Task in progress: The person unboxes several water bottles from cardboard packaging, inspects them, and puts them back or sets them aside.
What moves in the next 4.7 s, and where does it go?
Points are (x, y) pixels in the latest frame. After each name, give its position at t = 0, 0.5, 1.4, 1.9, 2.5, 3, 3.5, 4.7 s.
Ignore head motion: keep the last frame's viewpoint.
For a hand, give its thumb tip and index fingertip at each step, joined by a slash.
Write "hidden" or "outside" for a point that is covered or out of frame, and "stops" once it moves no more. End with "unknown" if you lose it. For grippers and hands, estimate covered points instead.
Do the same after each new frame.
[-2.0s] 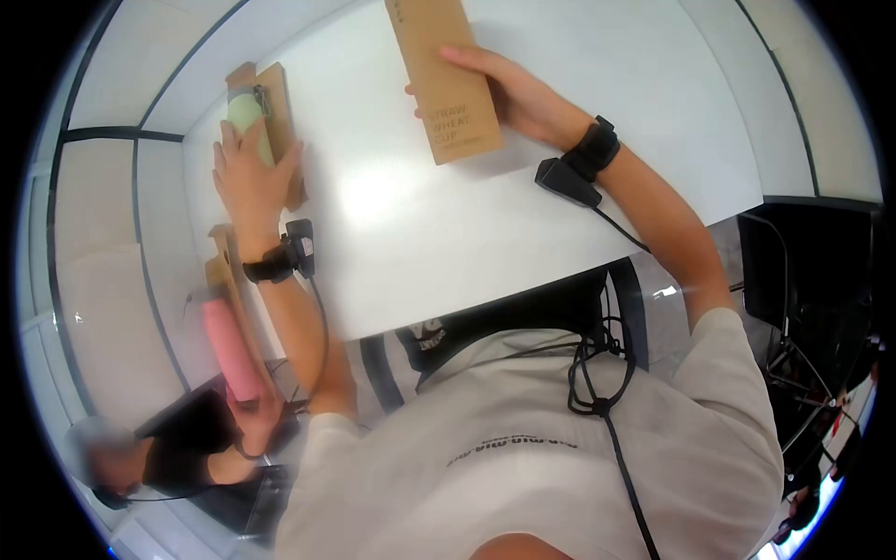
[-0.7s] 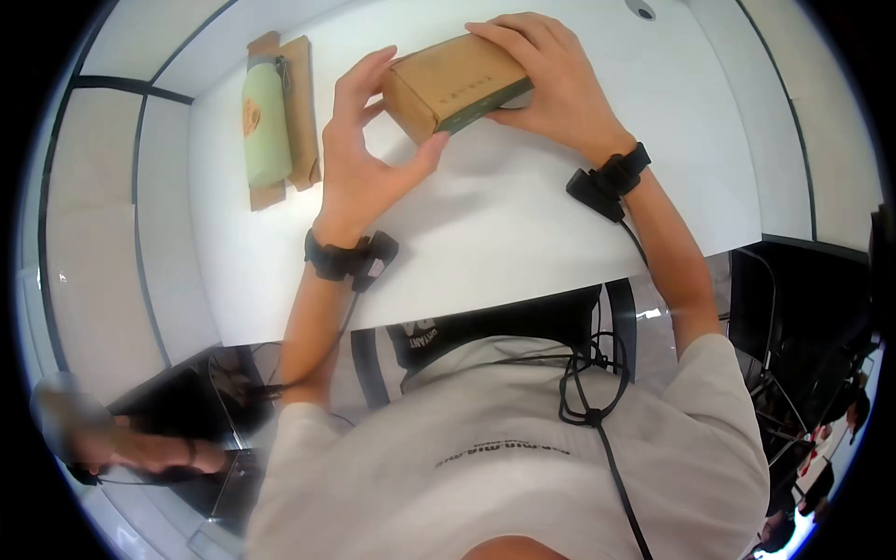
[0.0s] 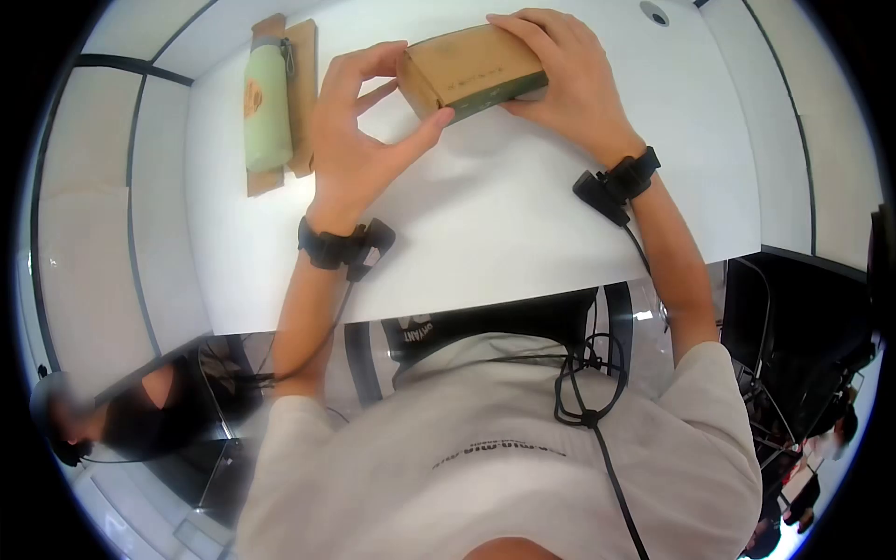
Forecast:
brown and green cardboard box: (472, 73) (470, 74) (467, 75) (467, 86) (478, 56) (481, 49) (458, 62) (447, 62)
left hand: (443, 110)/(407, 43) (438, 114)/(406, 51) (440, 109)/(398, 61) (406, 81)/(397, 90) (348, 71)/(376, 50) (400, 84)/(419, 59) (389, 87)/(361, 48) (386, 72)/(367, 35)
right hand: (515, 96)/(500, 20) (515, 96)/(497, 17) (506, 97)/(492, 18) (501, 92)/(475, 24) (514, 85)/(513, 9) (496, 101)/(510, 8) (484, 114)/(489, 23) (488, 97)/(494, 34)

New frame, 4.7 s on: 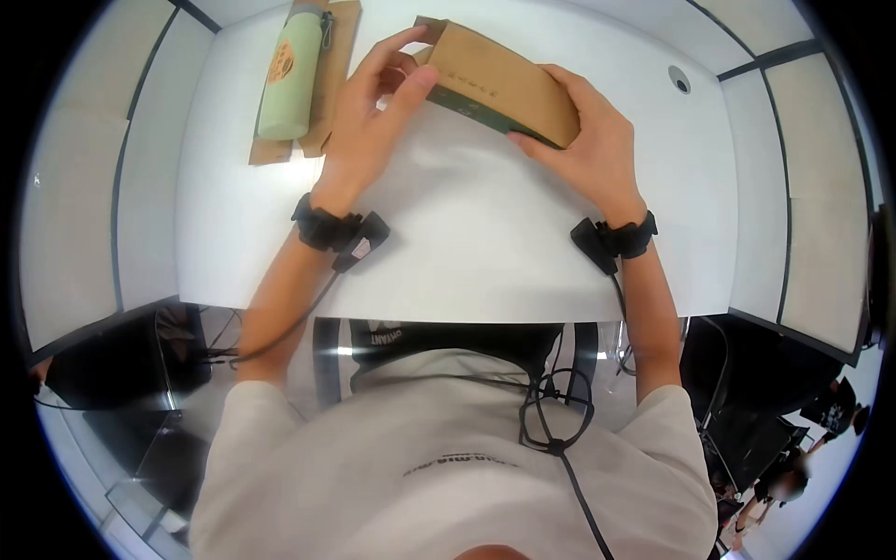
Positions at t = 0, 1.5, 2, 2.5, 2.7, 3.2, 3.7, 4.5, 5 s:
brown and green cardboard box: (497, 84) (540, 85) (537, 85) (533, 83) (536, 82) (535, 80) (541, 78) (535, 79) (532, 79)
left hand: (440, 77)/(429, 34) (494, 157)/(491, 83) (485, 145)/(491, 78) (466, 138)/(481, 72) (465, 136)/(485, 71) (457, 136)/(492, 70) (446, 109)/(461, 99) (477, 147)/(505, 95) (483, 141)/(498, 97)
right hand: (521, 127)/(545, 70) (565, 77)/(523, 78) (566, 77)/(524, 78) (554, 83)/(524, 75) (553, 83)/(525, 75) (561, 77)/(522, 73) (565, 77)/(532, 72) (556, 84)/(537, 78) (551, 84)/(536, 80)

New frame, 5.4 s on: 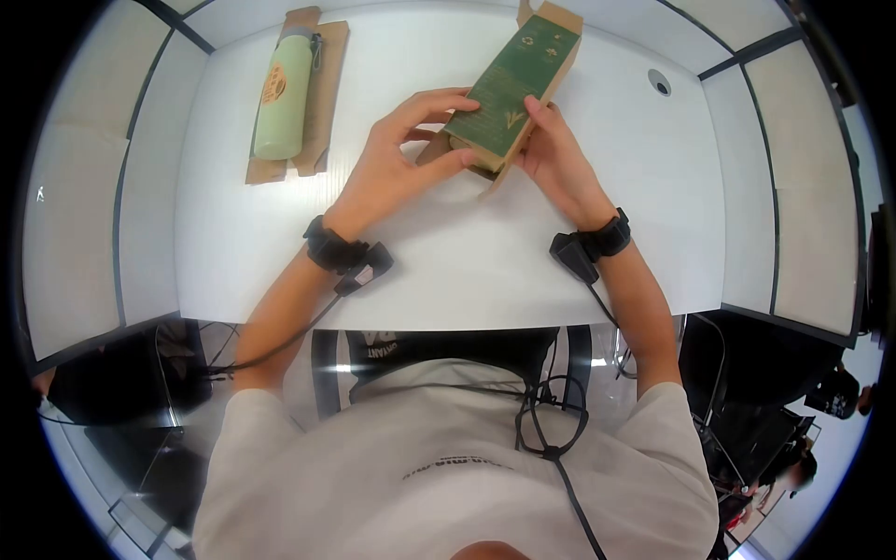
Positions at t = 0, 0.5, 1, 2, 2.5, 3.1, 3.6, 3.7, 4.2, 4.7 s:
brown and green cardboard box: (512, 91) (519, 94) (516, 95) (520, 100) (512, 108) (528, 120) (530, 116) (527, 114) (518, 113) (489, 139)
light green bottle with gray cap: hidden (478, 147) (477, 145) hidden hidden hidden hidden hidden hidden (448, 35)
left hand: (470, 151)/(473, 106) (482, 188)/(475, 90) (478, 179)/(474, 92) (475, 185)/(477, 93) (467, 194)/(481, 99) (483, 192)/(499, 104) (479, 178)/(488, 106) (484, 172)/(486, 101) (471, 167)/(476, 91) (383, 82)/(385, 69)
right hand: (529, 94)/(515, 91) (545, 87)/(507, 86) (544, 87)/(502, 87) (509, 117)/(536, 92) (527, 101)/(505, 95) (558, 89)/(518, 89) (567, 80)/(508, 81) (562, 83)/(510, 82) (543, 92)/(521, 84) (504, 142)/(488, 105)

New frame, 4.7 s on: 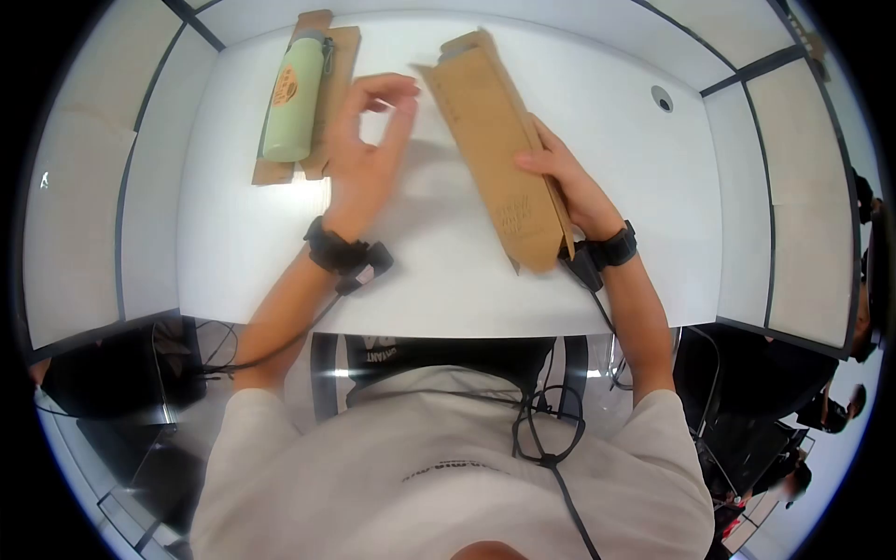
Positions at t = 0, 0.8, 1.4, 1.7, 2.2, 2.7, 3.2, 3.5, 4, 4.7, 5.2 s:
brown and green cardboard box: (497, 151) (475, 180) (475, 175) (472, 170) (499, 150) (500, 147) (500, 149) (497, 149) (497, 151) (497, 153) (480, 159)
light green bottle with gray cap: (462, 48) (425, 75) (399, 97) (386, 93) (440, 37) (449, 34) (449, 35) (442, 36) (444, 37) (432, 50) (403, 74)
light green bottle with gray cap: (293, 97) (293, 97) (293, 97) (293, 97) (293, 99) (265, 127) (207, 209) (195, 242) (188, 266) stops
flattened brown cardboard box: (328, 98) (328, 98) (328, 98) (328, 98) (331, 88) (310, 110) (242, 193) (224, 220) (215, 241) (215, 257) (215, 257)
left hand: (398, 92)/(400, 78) (407, 106)/(419, 111) (383, 79)/(388, 90) (357, 62)/(373, 82) (362, 87)/(363, 56) (360, 145)/(338, 103) (299, 221)/(263, 174) (286, 242)/(246, 198) (277, 259)/(237, 217) (399, 36)/(413, 45) (400, 57)/(426, 76)
right hand: (513, 155)/(497, 118) (505, 207)/(480, 149) (508, 199)/(488, 144) (508, 200)/(484, 148) (526, 148)/(494, 124) (534, 138)/(502, 116) (527, 140)/(502, 121) (523, 144)/(497, 120) (522, 143)/(499, 119) (504, 166)/(501, 123) (505, 205)/(489, 124)

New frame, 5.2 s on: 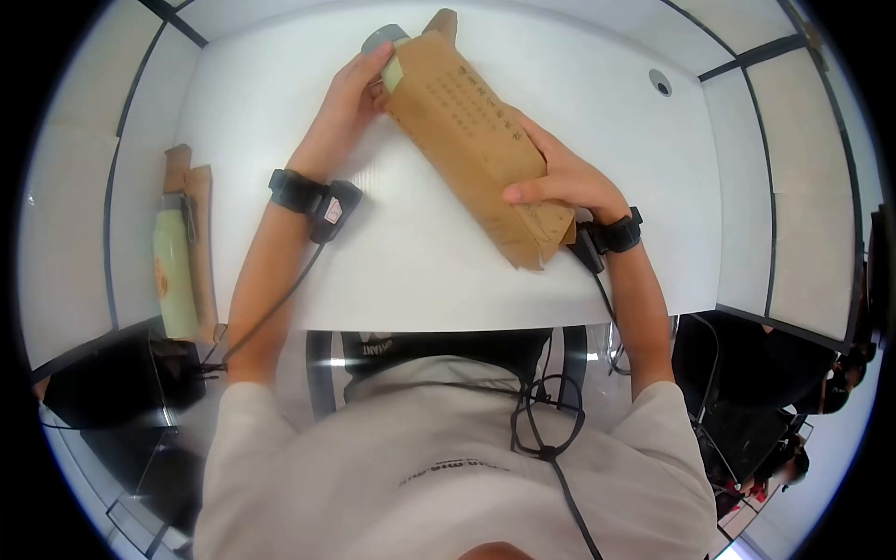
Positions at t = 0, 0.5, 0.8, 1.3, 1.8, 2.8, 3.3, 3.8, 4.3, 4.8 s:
brown and green cardboard box: (473, 146) (471, 147) (468, 149) (478, 161) (520, 113) (523, 102) (494, 109) (506, 109) (615, 97) (597, 102)
light green bottle with gray cap: (389, 59) (382, 64) (355, 65) (321, 81) (350, 117) (358, 121) (394, 129) (380, 123) stops
left hand: (385, 41)/(414, 60) (375, 47)/(409, 54) (321, 31)/(373, 33) (241, 56)/(291, 41) (301, 44)/(346, 56) (316, 50)/(362, 62) (353, 43)/(408, 71) (340, 45)/(386, 61) (337, 47)/(387, 67) (340, 51)/(391, 70)
right hand: (501, 194)/(482, 108) (499, 194)/(481, 119) (500, 196)/(480, 133) (509, 194)/(487, 143) (536, 105)/(527, 96) (539, 102)/(532, 87) (531, 110)/(510, 91) (549, 99)/(519, 95) (591, 96)/(562, 105) (582, 96)/(560, 110)

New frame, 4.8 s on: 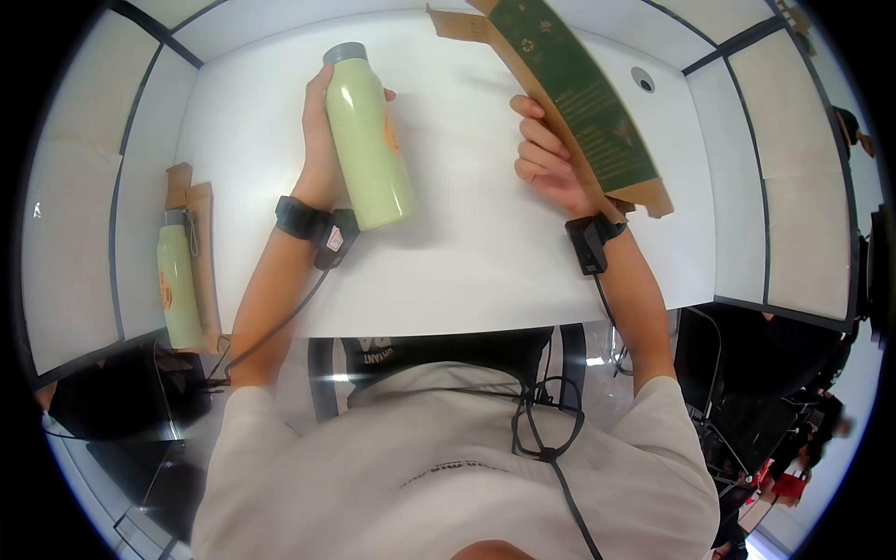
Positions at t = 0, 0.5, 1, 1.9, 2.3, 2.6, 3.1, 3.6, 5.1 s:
brown and green cardboard box: (577, 101) (491, 124) (492, 118) (462, 148) (479, 148) (489, 148) (486, 133) (492, 134) (458, 131)
light green bottle with gray cap: (368, 137) (368, 136) (368, 135) (426, 155) (439, 136) (453, 147) (490, 123) (484, 108) (489, 111)
left hand: (330, 65)/(380, 82) (329, 61)/(376, 77) (327, 62)/(379, 79) (406, 76)/(379, 74) (424, 94)/(415, 67) (450, 114)/(432, 89) (484, 193)/(489, 107) (481, 179)/(482, 99) (447, 108)/(444, 90)
right hand: (562, 96)/(542, 111) (526, 111)/(496, 103) (520, 118)/(493, 110) (447, 206)/(446, 118) (462, 170)/(460, 114) (468, 153)/(464, 107) (517, 118)/(484, 114) (508, 116)/(485, 109) (488, 128)/(502, 87)

